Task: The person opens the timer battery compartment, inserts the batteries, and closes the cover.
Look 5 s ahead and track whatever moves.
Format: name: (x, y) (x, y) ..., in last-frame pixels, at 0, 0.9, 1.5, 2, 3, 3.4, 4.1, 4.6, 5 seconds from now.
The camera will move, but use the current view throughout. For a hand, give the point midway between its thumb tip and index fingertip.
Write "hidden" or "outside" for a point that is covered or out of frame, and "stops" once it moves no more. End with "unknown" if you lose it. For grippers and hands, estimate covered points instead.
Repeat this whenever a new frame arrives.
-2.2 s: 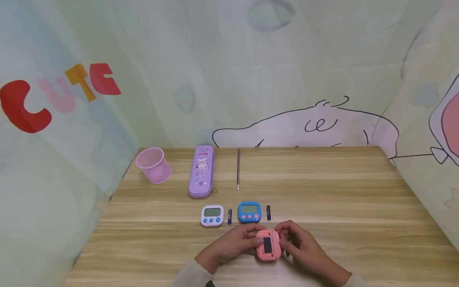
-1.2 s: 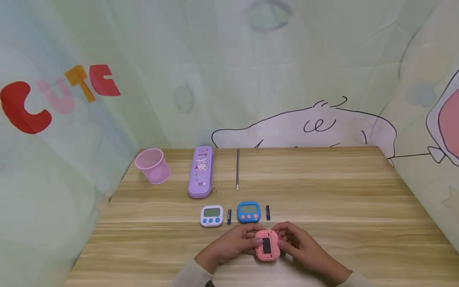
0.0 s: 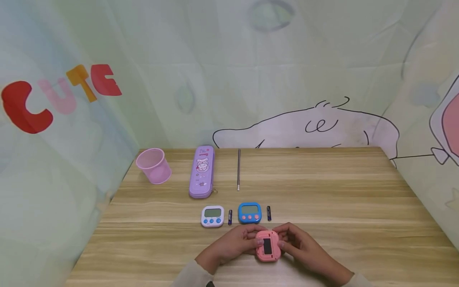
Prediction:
pink digital timer: (268, 246) (268, 246) (268, 245) (269, 240) (271, 226) stops
left hand: (257, 233) (256, 233) (257, 232) (256, 227) (254, 217) (254, 218) (255, 219) stops
right hand: (266, 235) (266, 235) (266, 234) (264, 237) (269, 228) (270, 228) stops

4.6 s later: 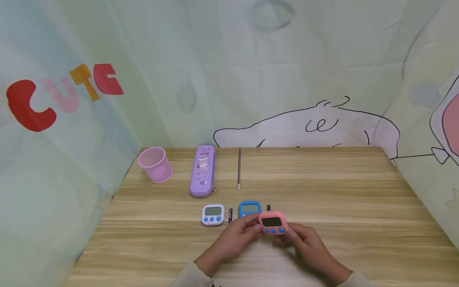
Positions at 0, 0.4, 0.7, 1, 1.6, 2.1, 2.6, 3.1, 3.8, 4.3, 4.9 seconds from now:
pink digital timer: (273, 223) (273, 225) (273, 226) (274, 229) (275, 231) (279, 227) (290, 214) (297, 207) stops
left hand: (254, 219) (253, 220) (254, 221) (255, 223) (255, 225) (255, 220) (248, 204) (249, 203) (247, 207) stops
right hand: (272, 227) (273, 226) (270, 224) (268, 226) (268, 229) (271, 225) (282, 214) (289, 208) stops

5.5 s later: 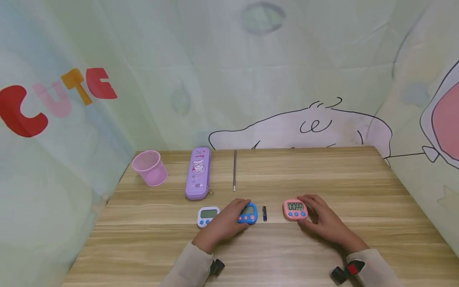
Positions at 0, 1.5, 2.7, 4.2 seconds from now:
blue digital timer: (247, 213) (253, 215) (257, 231) (258, 221)
left hand: (242, 210) (243, 205) (246, 221) (241, 217)
right hand: (287, 208) (292, 201) (249, 219) (254, 214)

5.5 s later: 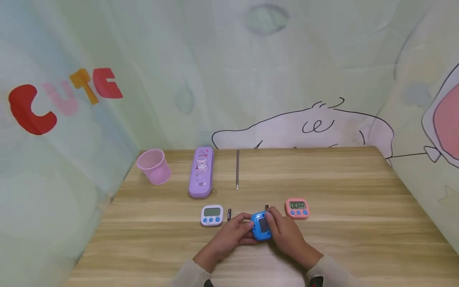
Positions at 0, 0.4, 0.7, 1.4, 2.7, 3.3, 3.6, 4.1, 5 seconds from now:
blue digital timer: (262, 226) (261, 227) (262, 227) (262, 228) (261, 227) (260, 225) (258, 224) (252, 218) (248, 214)
blue battery cover: hidden hidden hidden hidden (268, 225) (268, 220) (270, 219) (271, 224) (261, 237)
left hand: (246, 220) (247, 221) (246, 221) (247, 222) (246, 221) (244, 219) (242, 218) (236, 211) (232, 207)
right hand: (255, 213) (257, 213) (257, 213) (255, 214) (256, 214) (257, 213) (261, 214) (263, 217) (251, 228)

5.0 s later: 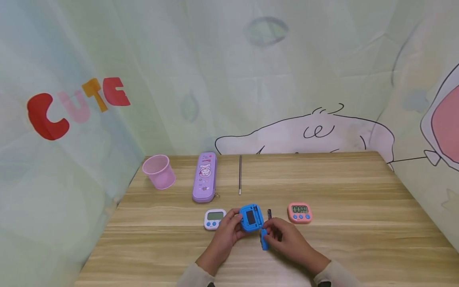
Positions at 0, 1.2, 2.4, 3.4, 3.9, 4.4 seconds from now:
right hand: (254, 231) (253, 232) (258, 214) (258, 216) (258, 218) (258, 212)

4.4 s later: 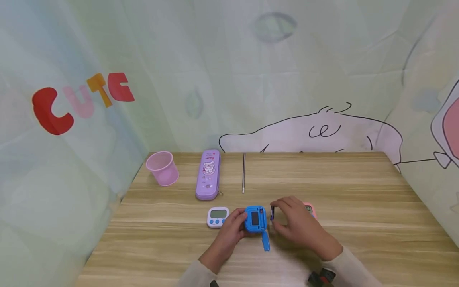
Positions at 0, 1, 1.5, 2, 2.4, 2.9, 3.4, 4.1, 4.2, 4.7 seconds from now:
black AAA battery: (273, 213) (263, 222) stops
right hand: (262, 211) (252, 221) stops

